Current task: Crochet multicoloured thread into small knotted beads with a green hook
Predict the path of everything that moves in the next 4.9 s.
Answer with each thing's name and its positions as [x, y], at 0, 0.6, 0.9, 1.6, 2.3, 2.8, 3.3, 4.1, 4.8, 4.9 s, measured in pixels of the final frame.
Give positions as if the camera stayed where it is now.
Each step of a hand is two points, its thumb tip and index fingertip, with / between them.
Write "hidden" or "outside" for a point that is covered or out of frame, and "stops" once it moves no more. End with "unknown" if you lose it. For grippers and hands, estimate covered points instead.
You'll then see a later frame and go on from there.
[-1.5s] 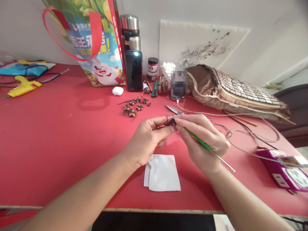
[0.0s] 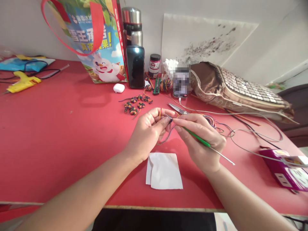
green crochet hook: [197, 138] [210, 130] [210, 130] [203, 133] [205, 132] [195, 142] [211, 127] [202, 124] [208, 134] [208, 134]
multicoloured thread with crocheted bead: [170, 120] [172, 120] [171, 121] [169, 120] [170, 119] [169, 118] [171, 119] [173, 117] [181, 122] [182, 123]
left hand: [174, 116]/[174, 118] [176, 117]/[182, 104] [174, 119]/[181, 104] [172, 117]/[171, 98] [172, 116]/[172, 96] [173, 114]/[172, 89] [175, 116]/[182, 96] [175, 113]/[180, 93] [185, 124]/[191, 96] [187, 125]/[191, 95]
right hand: [177, 127]/[171, 123] [188, 123]/[184, 119] [188, 124]/[184, 122] [185, 126]/[175, 119] [186, 124]/[178, 120] [178, 132]/[170, 120] [193, 119]/[185, 118] [198, 115]/[186, 114] [187, 123]/[181, 116] [185, 123]/[180, 117]

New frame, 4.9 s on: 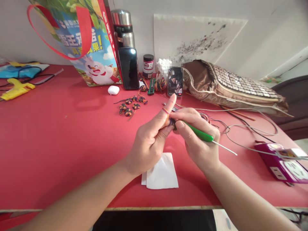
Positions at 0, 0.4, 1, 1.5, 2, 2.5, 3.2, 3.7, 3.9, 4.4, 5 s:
green crochet hook: [197, 132] [201, 131] [191, 139] [192, 133] [189, 133] [187, 131] [189, 134] [190, 132] [190, 132] [189, 131] [192, 133]
multicoloured thread with crocheted bead: [172, 123] [172, 127] [171, 129] [167, 117] [164, 117] [166, 120] [165, 118] [163, 116] [163, 116] [162, 116] [157, 115]
left hand: [177, 125]/[180, 94] [177, 131]/[190, 103] [176, 123]/[177, 100] [170, 117]/[168, 92] [170, 115]/[163, 94] [173, 123]/[172, 99] [170, 117]/[165, 94] [166, 114]/[166, 95] [167, 116]/[166, 96] [164, 116]/[165, 96] [158, 114]/[165, 97]
right hand: [176, 123]/[169, 117] [172, 124]/[172, 122] [171, 131]/[166, 118] [180, 126]/[170, 118] [180, 126]/[171, 119] [178, 121]/[169, 121] [180, 128]/[171, 119] [182, 125]/[173, 117] [182, 125]/[173, 118] [180, 125]/[171, 117] [183, 127]/[172, 120]

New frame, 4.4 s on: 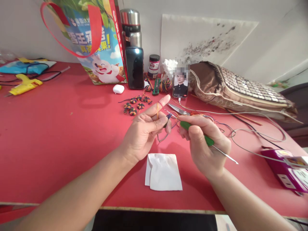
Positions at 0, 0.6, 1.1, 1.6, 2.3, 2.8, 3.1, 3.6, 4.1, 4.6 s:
green crochet hook: [198, 133] [202, 135] [207, 134] [209, 129] [203, 125] [204, 129] [211, 128] [212, 131] [200, 137] [194, 143]
multicoloured thread with crocheted bead: [168, 116] [164, 115] [162, 119] [164, 122] [173, 127] [172, 130] [173, 128] [171, 123] [169, 118] [167, 118]
left hand: [172, 117]/[172, 96] [166, 114]/[173, 97] [162, 119]/[178, 100] [167, 121]/[182, 110] [181, 130]/[185, 108] [177, 137]/[194, 119] [179, 131]/[189, 115] [180, 126]/[184, 126] [181, 118]/[177, 101] [165, 105]/[178, 101]
right hand: [188, 126]/[179, 118] [192, 128]/[180, 121] [200, 126]/[185, 125] [208, 118]/[190, 125] [210, 104]/[187, 126] [201, 107]/[188, 131] [206, 106]/[191, 126] [208, 112]/[191, 126] [180, 133]/[175, 124] [177, 134]/[171, 124]

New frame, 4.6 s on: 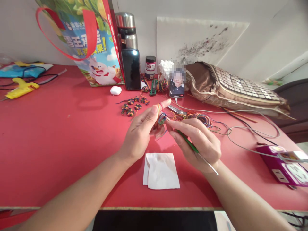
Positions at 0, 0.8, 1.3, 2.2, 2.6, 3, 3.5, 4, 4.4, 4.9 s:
green crochet hook: [189, 142] [189, 144] [184, 150] [203, 126] [198, 124] [194, 123] [194, 124] [191, 125] stops
left hand: [160, 105]/[173, 101] [170, 111]/[173, 101] [172, 113]/[172, 96] [166, 115]/[177, 104] [172, 118]/[183, 108] [168, 114]/[174, 100] [169, 113]/[172, 106] [173, 119]/[172, 112] [174, 115]/[168, 103] [173, 115]/[166, 98]
right hand: [172, 133]/[166, 123] [172, 133]/[166, 125] [170, 132]/[166, 125] [187, 120]/[181, 122] [189, 120]/[181, 121] [188, 114]/[180, 116] [187, 115]/[179, 117] [182, 118]/[176, 119] [183, 116]/[177, 116] [183, 115]/[176, 116]

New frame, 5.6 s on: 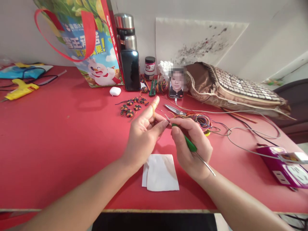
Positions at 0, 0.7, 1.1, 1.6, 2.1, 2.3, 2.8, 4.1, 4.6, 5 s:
green crochet hook: [186, 139] [189, 132] [189, 133] [193, 132] [197, 133] [199, 133] [198, 131] [201, 130] [190, 140] [181, 148]
multicoloured thread with crocheted bead: [168, 122] [167, 120] [166, 121] [161, 119] [157, 119] [154, 122] [160, 133] [164, 130] [164, 123] [164, 121]
left hand: [173, 120]/[163, 96] [170, 116]/[161, 94] [169, 117]/[164, 96] [168, 119]/[166, 96] [162, 117]/[164, 92] [159, 121]/[168, 98] [167, 131]/[179, 112] [169, 132]/[176, 112] [174, 122]/[167, 103] [171, 118]/[166, 100]
right hand: [173, 129]/[167, 123] [179, 123]/[173, 121] [180, 125]/[174, 121] [182, 126]/[175, 121] [184, 127]/[177, 124] [188, 129]/[180, 125] [192, 128]/[181, 130] [184, 120]/[180, 129] [171, 134]/[164, 127] [165, 136]/[161, 127]

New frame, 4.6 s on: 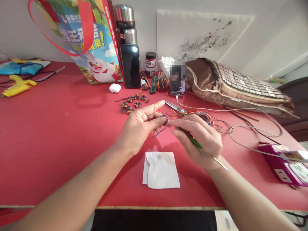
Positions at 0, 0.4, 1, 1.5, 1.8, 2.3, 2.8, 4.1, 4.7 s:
green crochet hook: [192, 138] [182, 146] [197, 132] [199, 122] [197, 123] [197, 120] [196, 122] [191, 134] [197, 130]
left hand: [175, 119]/[168, 100] [172, 115]/[167, 96] [162, 116]/[170, 100] [169, 120]/[180, 103] [173, 120]/[179, 103] [166, 105]/[175, 101] [175, 116]/[172, 98] [176, 115]/[166, 92] [170, 113]/[168, 94]
right hand: [173, 131]/[165, 125] [166, 133]/[162, 124] [179, 122]/[175, 127] [190, 111]/[182, 120] [195, 108]/[182, 116] [195, 107]/[183, 113] [191, 109]/[179, 116] [180, 128]/[173, 121] [193, 118]/[180, 119]

